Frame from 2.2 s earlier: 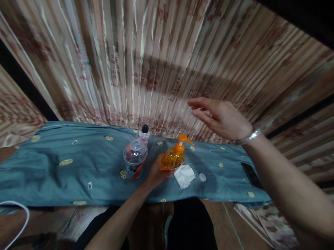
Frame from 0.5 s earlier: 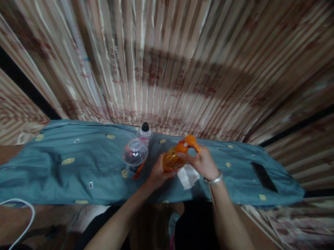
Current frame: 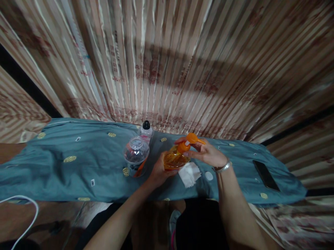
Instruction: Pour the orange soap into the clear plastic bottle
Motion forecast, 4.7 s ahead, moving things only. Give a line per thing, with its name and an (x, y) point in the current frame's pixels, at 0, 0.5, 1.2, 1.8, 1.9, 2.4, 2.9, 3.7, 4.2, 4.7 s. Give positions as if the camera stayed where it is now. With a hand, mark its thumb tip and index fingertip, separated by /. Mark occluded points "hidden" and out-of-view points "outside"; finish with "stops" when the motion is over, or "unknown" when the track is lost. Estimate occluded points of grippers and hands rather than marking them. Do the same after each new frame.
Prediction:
left hand: (180, 172)/(171, 154) (179, 171)/(171, 154) (179, 172)/(170, 153) (179, 172)/(170, 154) (179, 172)/(170, 154) (182, 155)/(180, 143) (180, 155)/(178, 144) (180, 154)/(178, 144) (179, 157)/(177, 145) (179, 157)/(177, 145)
right hand: (179, 155)/(175, 148) (173, 149)/(180, 147) (180, 152)/(176, 145) (177, 151)/(176, 145) (176, 151)/(176, 146) (178, 152)/(175, 148) (178, 150)/(177, 143) (179, 151)/(176, 142) (175, 151)/(178, 143) (175, 151)/(179, 145)

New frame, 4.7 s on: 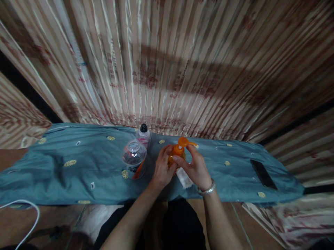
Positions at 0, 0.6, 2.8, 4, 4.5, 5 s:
white tissue: (184, 178) (184, 178) (181, 145) (183, 146) (188, 147) (188, 148)
left hand: (176, 159)/(174, 147) (176, 160)/(172, 145) (175, 168)/(168, 151) unknown
right hand: (171, 153)/(175, 147) (171, 150)/(177, 146) (180, 157)/(179, 145) (175, 164)/(181, 146) (190, 142)/(180, 142) (175, 153)/(187, 140)

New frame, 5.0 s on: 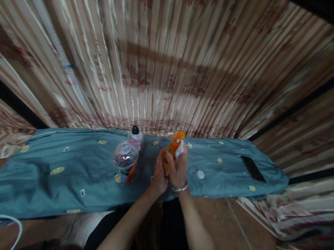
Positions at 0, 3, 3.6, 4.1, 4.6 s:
orange soap pump bottle: (170, 151) (162, 156) (166, 156) (164, 157) (167, 161)
white tissue: (180, 148) (170, 173) (174, 167) (177, 158) (182, 163)
left hand: (172, 166)/(165, 150) (170, 167)/(155, 150) (169, 167)/(161, 149) (169, 167)/(162, 153) (175, 172)/(165, 155)
right hand: (167, 154)/(179, 140) (168, 169)/(164, 168) (171, 169)/(166, 164) (175, 162)/(163, 162) (178, 166)/(168, 163)

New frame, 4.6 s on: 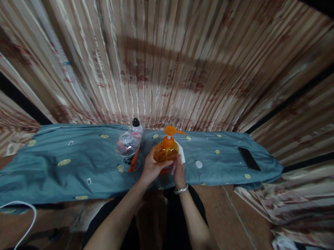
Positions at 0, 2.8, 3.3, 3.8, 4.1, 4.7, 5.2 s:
orange soap pump bottle: (166, 151) (164, 150) (165, 147) (164, 145) (163, 145) (161, 145) (172, 143)
white tissue: (181, 153) hidden (167, 173) (162, 174) (168, 171) (168, 169) (166, 169)
left hand: (174, 161)/(165, 146) (169, 158)/(160, 146) (170, 155)/(161, 143) (167, 152)/(159, 141) (167, 152)/(157, 140) (167, 154)/(158, 143) (177, 151)/(167, 142)

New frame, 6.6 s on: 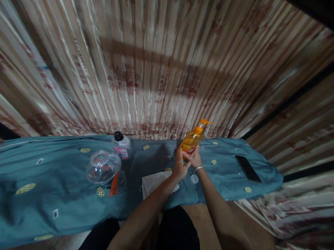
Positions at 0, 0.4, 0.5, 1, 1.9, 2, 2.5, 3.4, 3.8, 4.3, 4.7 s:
clear plastic bottle with pink label: (122, 147) (122, 147) (122, 147) (122, 147) (128, 147) (136, 150) (150, 178) (154, 179) (155, 176) stops
black bottle cap: (118, 136) (118, 136) (118, 136) (118, 136) (128, 132) (138, 132) (154, 159) (161, 169) (163, 165) (167, 167) (166, 166)
left hand: (190, 164)/(184, 147) (179, 177)/(172, 160) (173, 181)/(167, 164) (150, 185)/(146, 171) (152, 174)/(148, 167) (150, 173)/(147, 166) (158, 186)/(144, 165) (156, 193)/(149, 171) (157, 189)/(149, 169) stops
right hand: (180, 149)/(190, 142) (180, 154)/(193, 146) (182, 158)/(195, 152) (129, 154)/(137, 134) (121, 146)/(127, 137) (129, 145)/(137, 138) (144, 172)/(153, 165) (156, 168)/(162, 160) (158, 166)/(164, 157) (161, 164)/(168, 159) (161, 165)/(168, 157)

